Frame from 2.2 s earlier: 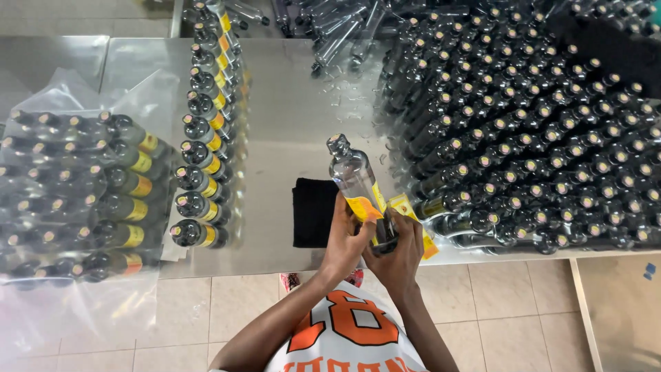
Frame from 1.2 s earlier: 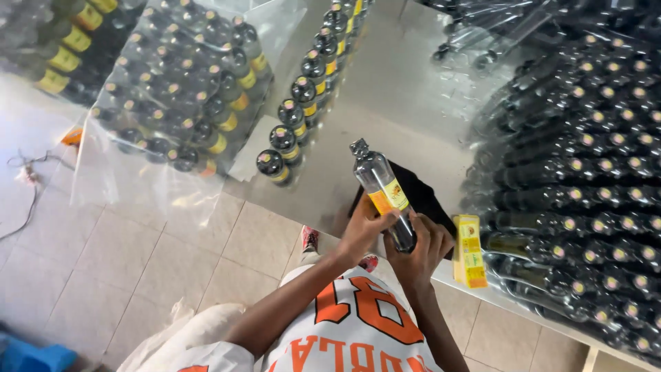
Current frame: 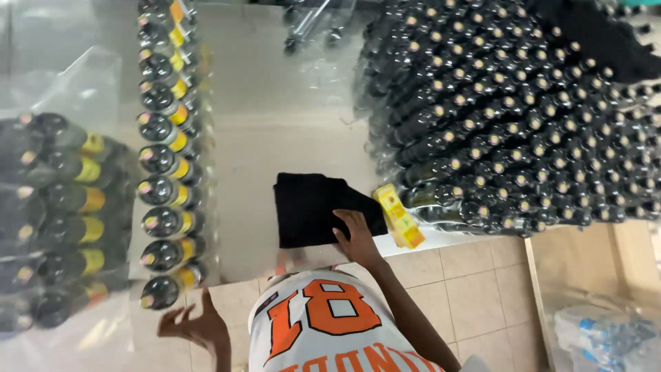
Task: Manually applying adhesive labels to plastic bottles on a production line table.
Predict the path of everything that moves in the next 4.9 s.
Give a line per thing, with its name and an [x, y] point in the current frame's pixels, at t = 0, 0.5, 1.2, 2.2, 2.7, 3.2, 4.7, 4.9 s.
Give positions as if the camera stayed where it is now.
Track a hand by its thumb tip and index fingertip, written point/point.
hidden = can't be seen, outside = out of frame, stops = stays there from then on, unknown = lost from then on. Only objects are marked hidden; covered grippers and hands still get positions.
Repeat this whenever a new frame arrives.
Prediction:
clear plastic bottle with black cap: hidden [388, 80] [344, 149] [317, 208] stops
yellow adhesive label: hidden hidden hidden [392, 210] [340, 236] [317, 242] [368, 216] [386, 213]
left hand: [206, 291]/[175, 312] [395, 96]/[375, 69] [356, 154]/[330, 140] [323, 216]/[304, 205] [329, 226]/[321, 201] [314, 244]/[314, 236] [353, 240]/[360, 224] [348, 230]/[352, 214]
right hand: [334, 230]/[334, 212] [376, 249]/[371, 238] [407, 236]/[408, 226] [403, 227]/[400, 224] [346, 241]/[353, 225] [309, 251]/[317, 232] [370, 228]/[369, 222] [360, 229]/[357, 223]

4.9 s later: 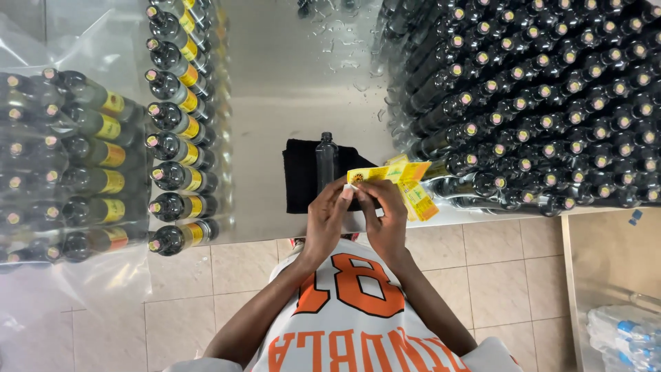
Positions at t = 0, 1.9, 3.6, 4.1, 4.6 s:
yellow adhesive label: [387, 175] [355, 168] [368, 149] [369, 148] [367, 156]
right hand: [359, 190]/[356, 183] [365, 171]/[361, 163] unknown

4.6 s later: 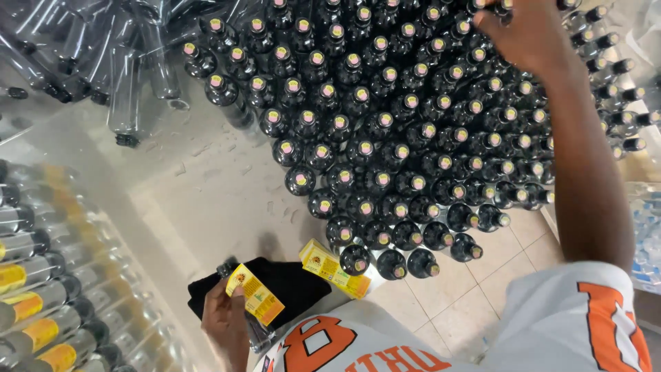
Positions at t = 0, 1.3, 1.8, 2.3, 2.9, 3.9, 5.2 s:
yellow adhesive label: [255, 295] outside outside [266, 370] [256, 352] [246, 320] [241, 315]
left hand: [238, 290]/[231, 282] outside outside outside/[228, 367] [219, 370]/[219, 361] [215, 334]/[216, 333] [213, 326]/[215, 323]

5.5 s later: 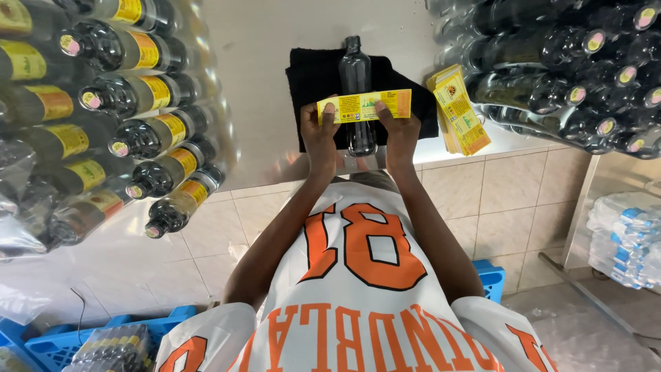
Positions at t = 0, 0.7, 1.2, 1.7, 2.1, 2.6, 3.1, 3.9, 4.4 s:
clear plastic bottle with black cap: [357, 95] [357, 95] [357, 95] [357, 95] [357, 95] [357, 95] [413, 112] [449, 137] [392, 141]
yellow adhesive label: [364, 106] [365, 106] [364, 105] [363, 106] [358, 105] [365, 99] [417, 126] [460, 184] [406, 175]
left hand: [331, 103]/[323, 107] [334, 105]/[326, 108] [332, 104]/[325, 108] [332, 104]/[324, 108] [330, 104]/[322, 108] [338, 95]/[328, 99] [392, 109]/[379, 111] [426, 162]/[429, 151] [366, 143]/[389, 130]
right hand: [374, 103]/[379, 103] [376, 101]/[381, 100] [375, 100]/[379, 99] [374, 100]/[379, 101] [368, 99]/[374, 103] [374, 98]/[379, 100] [383, 164]/[390, 121] [399, 163]/[445, 134] [382, 174]/[428, 143]

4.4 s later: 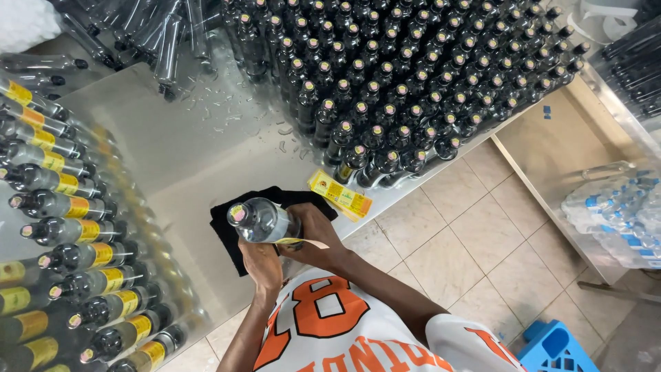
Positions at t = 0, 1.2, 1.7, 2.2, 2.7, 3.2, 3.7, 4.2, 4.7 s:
clear plastic bottle with black cap: [264, 221] [274, 195] [278, 195] [270, 200] [258, 211] stops
yellow adhesive label: [294, 241] [285, 204] [288, 207] [281, 208] [268, 215] [269, 218] [267, 213] stops
left hand: [250, 231]/[264, 217] [285, 216]/[256, 185] [297, 218]/[261, 189] [286, 213]/[241, 189] [267, 216]/[246, 192] [264, 213]/[240, 190] [265, 215]/[258, 193] [277, 223]/[254, 189] [267, 219]/[256, 189]
right hand: [274, 247]/[288, 211] [278, 237]/[290, 227] [291, 238]/[298, 194] [286, 241]/[297, 202] [278, 244]/[288, 208] [281, 242]/[292, 208] [284, 236]/[292, 207] [284, 235]/[297, 206] [284, 237]/[294, 211]

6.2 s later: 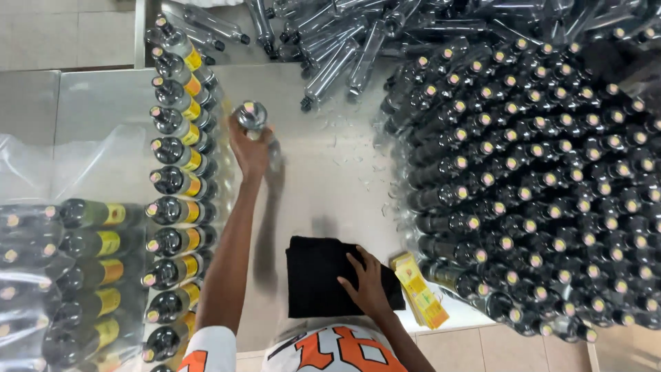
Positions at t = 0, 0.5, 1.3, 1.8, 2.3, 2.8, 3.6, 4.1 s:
clear plastic bottle with black cap: [251, 118] [220, 63] [213, 56] [213, 56] [213, 56] [213, 56] hidden hidden
clear plastic bottle with black cap: hidden hidden hidden [412, 110] [347, 196] [339, 275] stops
yellow adhesive label: hidden hidden hidden hidden [428, 291] [421, 285] [399, 297] [393, 299]
left hand: [271, 131]/[243, 108] [239, 74]/[199, 59] [245, 79]/[245, 82] [419, 122]/[406, 101] [363, 201]/[346, 190] [351, 272]/[328, 261] [344, 285]/[320, 266] [340, 285]/[326, 269]
right hand: [339, 277]/[348, 252] [341, 277]/[350, 256] [339, 279]/[348, 259] [354, 289]/[360, 272] [421, 308]/[430, 299] [419, 302]/[421, 296] [412, 309]/[412, 302] [404, 309]/[404, 301]

